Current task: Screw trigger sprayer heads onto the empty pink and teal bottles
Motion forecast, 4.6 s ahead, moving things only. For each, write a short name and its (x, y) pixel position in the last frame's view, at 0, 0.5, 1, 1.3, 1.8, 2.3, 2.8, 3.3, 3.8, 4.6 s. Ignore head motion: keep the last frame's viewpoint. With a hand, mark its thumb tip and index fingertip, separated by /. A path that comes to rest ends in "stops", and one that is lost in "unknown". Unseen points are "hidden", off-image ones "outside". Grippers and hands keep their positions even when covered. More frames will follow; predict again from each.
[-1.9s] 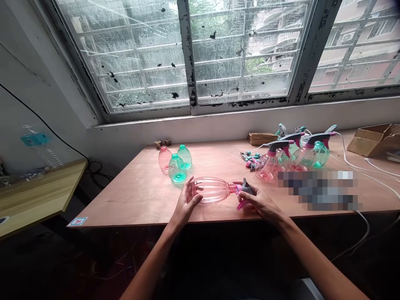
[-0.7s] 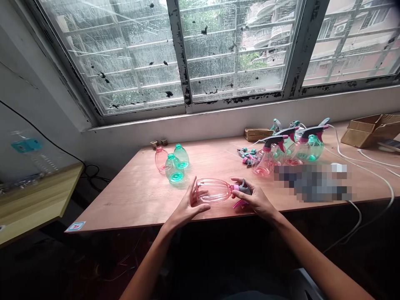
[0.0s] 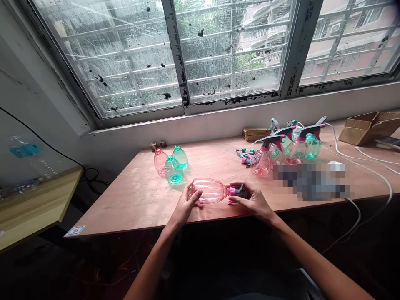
left hand: (200, 190)/(197, 181) (201, 194)/(197, 181) (197, 190)/(197, 181) (202, 199)/(196, 177) (209, 209)/(197, 177) stops

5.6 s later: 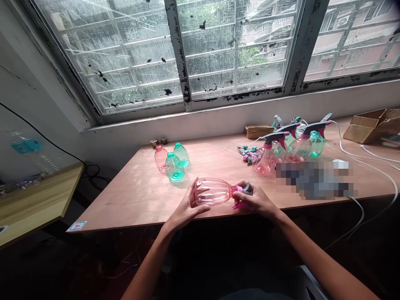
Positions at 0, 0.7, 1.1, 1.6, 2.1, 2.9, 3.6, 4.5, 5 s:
left hand: (210, 208)/(197, 174) (210, 209)/(197, 174) (212, 207)/(201, 177) (210, 205)/(197, 176) (209, 204)/(198, 175) (205, 197)/(200, 176) (205, 199)/(200, 176) (203, 194)/(201, 184) (201, 197)/(199, 182)

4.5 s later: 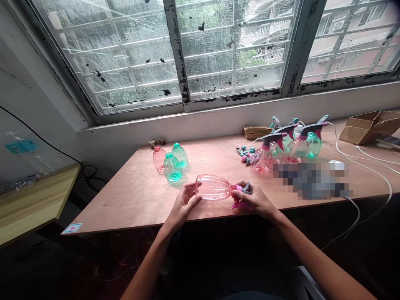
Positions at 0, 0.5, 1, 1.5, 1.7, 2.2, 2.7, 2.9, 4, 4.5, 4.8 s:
left hand: (201, 195)/(199, 184) (200, 198)/(197, 183) (204, 202)/(198, 178) (206, 207)/(195, 175) (205, 204)/(197, 176) (207, 209)/(197, 176) (206, 207)/(199, 178) (206, 207)/(197, 176) stops

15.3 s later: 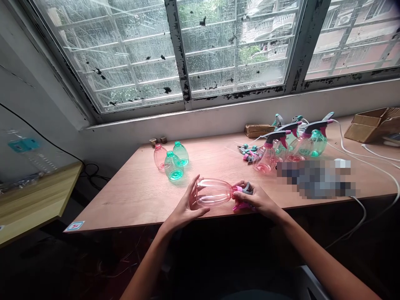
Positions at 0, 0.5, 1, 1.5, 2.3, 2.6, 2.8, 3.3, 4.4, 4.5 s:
translucent pink bottle: (214, 192) (214, 192) (215, 192) (216, 191) (217, 191) (216, 193) (216, 192) (216, 194) (212, 204) (217, 208)
pink and grey trigger sprayer head: (246, 192) (246, 192) (247, 192) (247, 191) (248, 191) (248, 191) (248, 191) (246, 193) (250, 205) (254, 210)
left hand: (210, 208)/(201, 175) (209, 207)/(200, 175) (209, 210)/(200, 176) (210, 210)/(197, 175) (211, 212)/(199, 176) (210, 209)/(201, 178) (210, 211)/(200, 177) (211, 211)/(202, 176) (206, 220)/(198, 181) (213, 235)/(198, 183)
right hand: (235, 195)/(234, 190) (233, 193)/(234, 190) (235, 192)/(236, 190) (235, 191)/(236, 189) (237, 190)/(236, 188) (237, 190)/(237, 188) (237, 190)/(237, 188) (235, 194)/(235, 192) (237, 203)/(237, 204) (238, 195)/(239, 205)

